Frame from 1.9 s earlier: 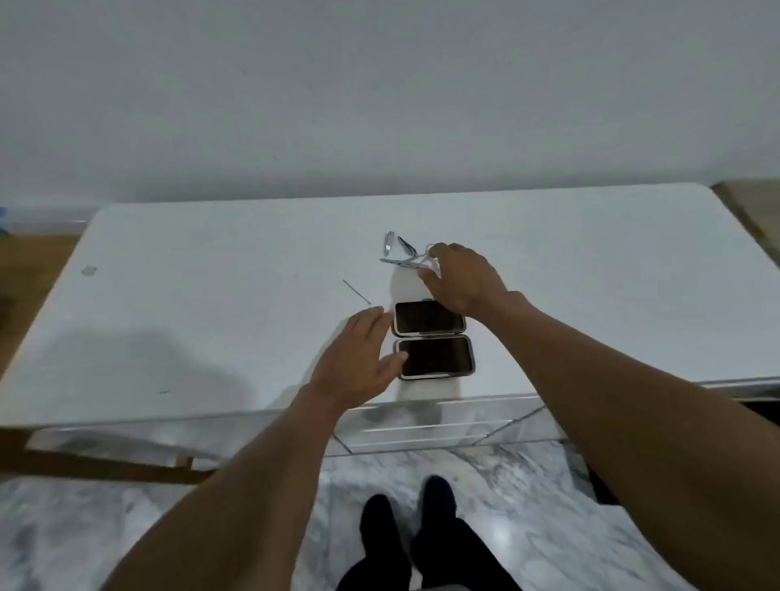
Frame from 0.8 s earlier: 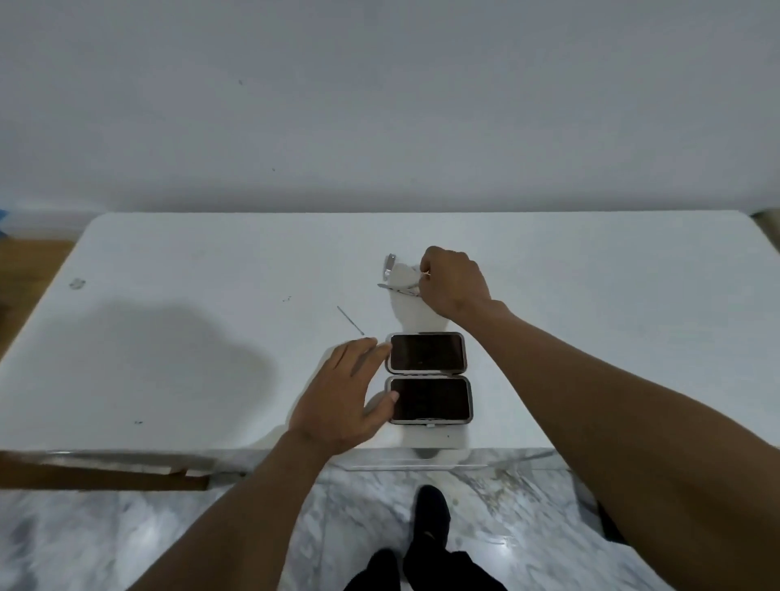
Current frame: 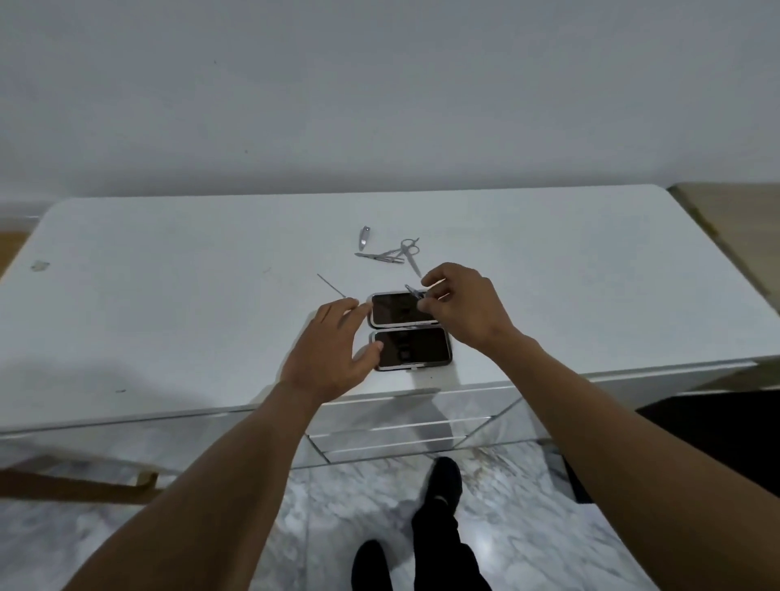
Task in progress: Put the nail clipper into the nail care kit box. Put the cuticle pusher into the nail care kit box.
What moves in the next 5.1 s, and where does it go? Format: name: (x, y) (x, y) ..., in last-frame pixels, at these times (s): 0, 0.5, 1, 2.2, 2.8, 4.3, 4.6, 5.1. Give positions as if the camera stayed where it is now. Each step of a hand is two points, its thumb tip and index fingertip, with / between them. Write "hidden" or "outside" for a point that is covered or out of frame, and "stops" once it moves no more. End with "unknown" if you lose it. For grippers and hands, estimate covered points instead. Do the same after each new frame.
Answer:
large silver nail clipper: (416, 292) (430, 302) (424, 345) (422, 356) (403, 357) stops
small slanted nail clipper: (364, 238) (364, 238) (364, 238) (364, 238) (364, 238) hidden hidden (411, 298)
right hand: (422, 299)/(422, 287) (439, 306)/(437, 302) (432, 344)/(428, 339) (439, 349)/(430, 353) (422, 349)/(409, 351) (369, 233)/(364, 227) (363, 223)/(364, 231) (413, 305)/(411, 299)

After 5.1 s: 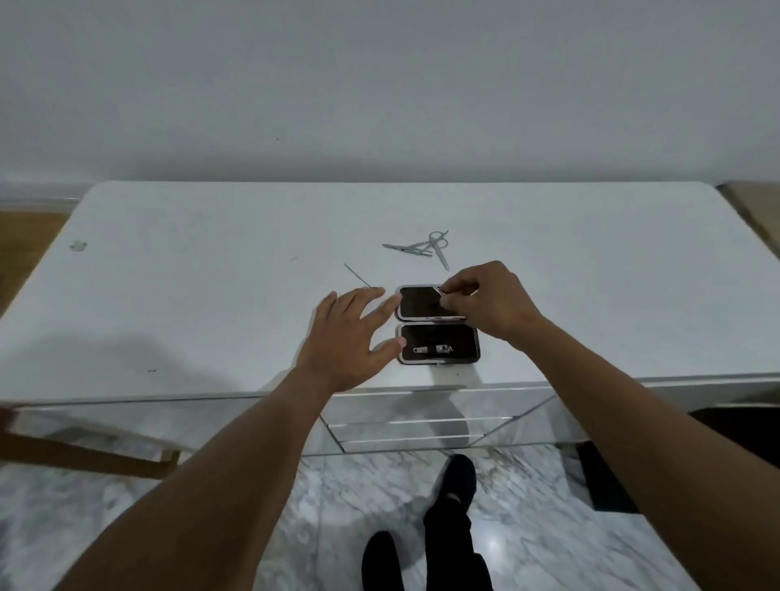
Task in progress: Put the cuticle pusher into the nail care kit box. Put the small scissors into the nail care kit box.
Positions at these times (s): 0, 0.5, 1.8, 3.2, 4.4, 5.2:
small slanted nail clipper: (441, 292) (447, 327) (437, 333) (430, 331) stops
right hand: (443, 300)/(441, 293) (461, 328)/(454, 321) (457, 328)/(448, 326) (448, 287)/(447, 294) (444, 243)/(450, 239) (457, 249)/(464, 254)

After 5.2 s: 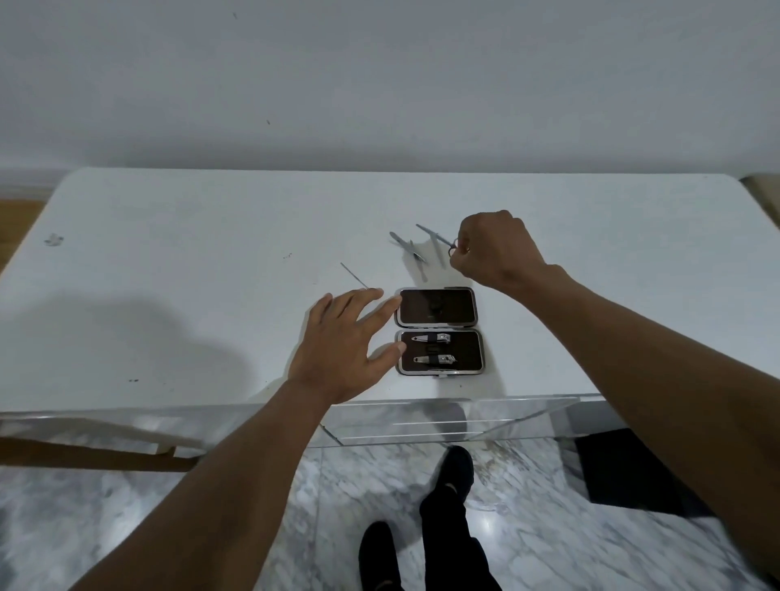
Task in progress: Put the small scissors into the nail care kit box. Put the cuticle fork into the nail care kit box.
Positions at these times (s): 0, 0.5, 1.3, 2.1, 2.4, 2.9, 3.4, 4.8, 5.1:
small silver scissors: (444, 241) (463, 328) (473, 349) (456, 351) (447, 351) stops
flat tapered metal manicure tool: (403, 244) (403, 244) (403, 244) (403, 244) (403, 244) (403, 244) (403, 244) (470, 274) (461, 310)
right hand: (463, 250)/(471, 254) (482, 339)/(478, 333) (496, 344)/(495, 341) (481, 347)/(478, 346) (471, 345)/(465, 346) (464, 341)/(462, 347) (456, 289)/(454, 296) (462, 281)/(458, 282) (476, 311)/(466, 309)

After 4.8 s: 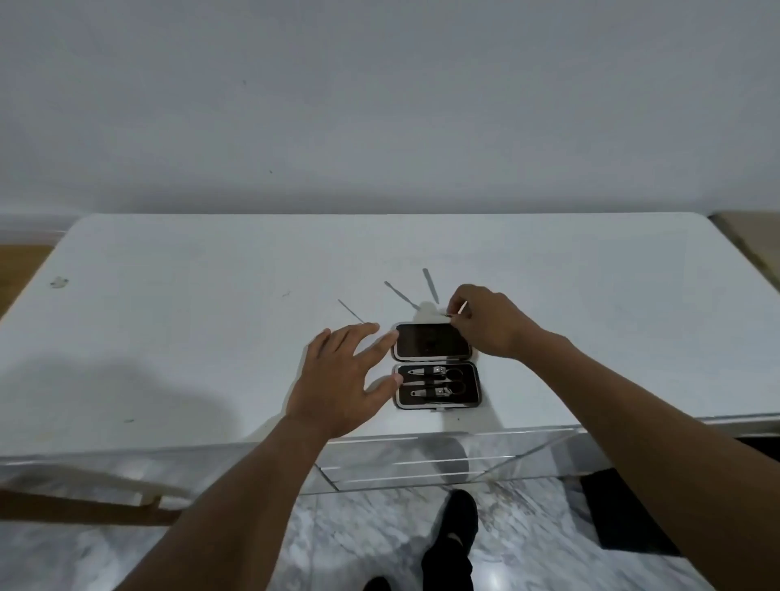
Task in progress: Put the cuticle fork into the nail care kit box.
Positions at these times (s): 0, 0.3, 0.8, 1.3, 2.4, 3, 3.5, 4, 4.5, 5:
flat tapered metal manicure tool: (462, 308) (454, 343) (461, 341) (441, 341) (433, 342) stops
right hand: (455, 315)/(451, 316) (469, 343)/(459, 341) (486, 336)/(467, 332) (469, 334)/(451, 335) (467, 335)/(452, 339) (459, 334)/(444, 340) (457, 335)/(444, 341) (451, 307)/(450, 316) (445, 275)/(443, 270) (435, 281)/(447, 285)

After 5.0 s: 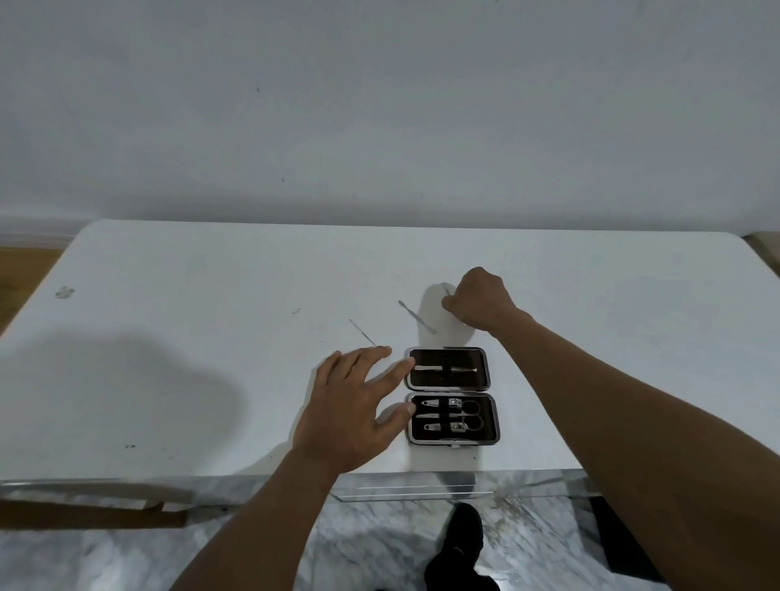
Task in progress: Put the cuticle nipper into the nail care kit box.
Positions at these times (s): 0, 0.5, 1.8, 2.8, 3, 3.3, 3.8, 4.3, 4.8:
flat metal nail file: (448, 291) (482, 347) (469, 375) (466, 377) (463, 378) (458, 379) (460, 379) (455, 379) (444, 378)
right hand: (451, 302)/(464, 308) (479, 352)/(477, 352) (492, 371)/(467, 370) (488, 370)/(466, 373) (483, 373)/(463, 375) (473, 374)/(458, 378) (482, 374)/(474, 376) (477, 374)/(478, 378) (470, 375)/(459, 378)

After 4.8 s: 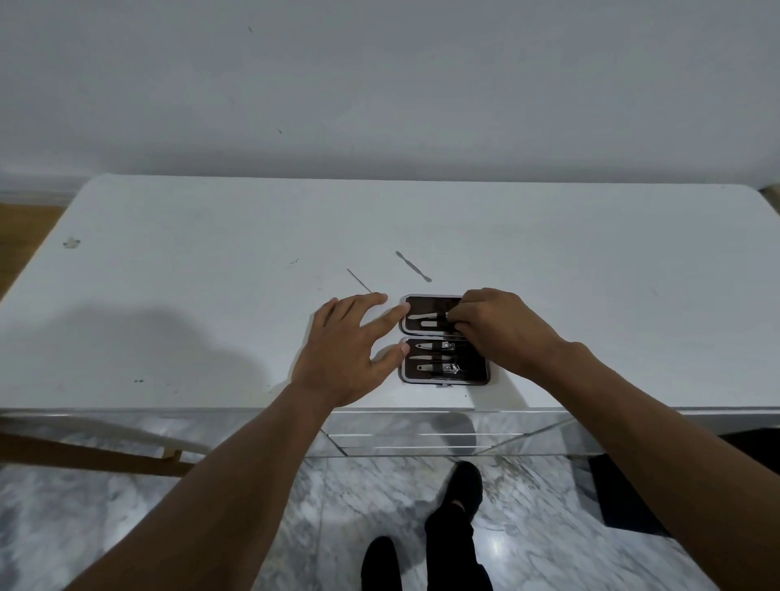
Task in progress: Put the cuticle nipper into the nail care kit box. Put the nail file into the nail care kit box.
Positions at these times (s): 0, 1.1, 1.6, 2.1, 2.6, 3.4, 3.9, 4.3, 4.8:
double-ended metal cuticle pusher: (413, 267) (413, 267) (407, 257) (412, 255) (463, 292) (461, 299) (461, 304) (436, 304) (437, 304)
right hand: (464, 319)/(454, 324) (462, 293)/(451, 298) (416, 259)/(420, 262) (411, 265)/(428, 259) (461, 279)/(460, 270) (485, 287)/(481, 293) (482, 297)/(473, 300) (464, 293)/(456, 300) (457, 283)/(453, 292)

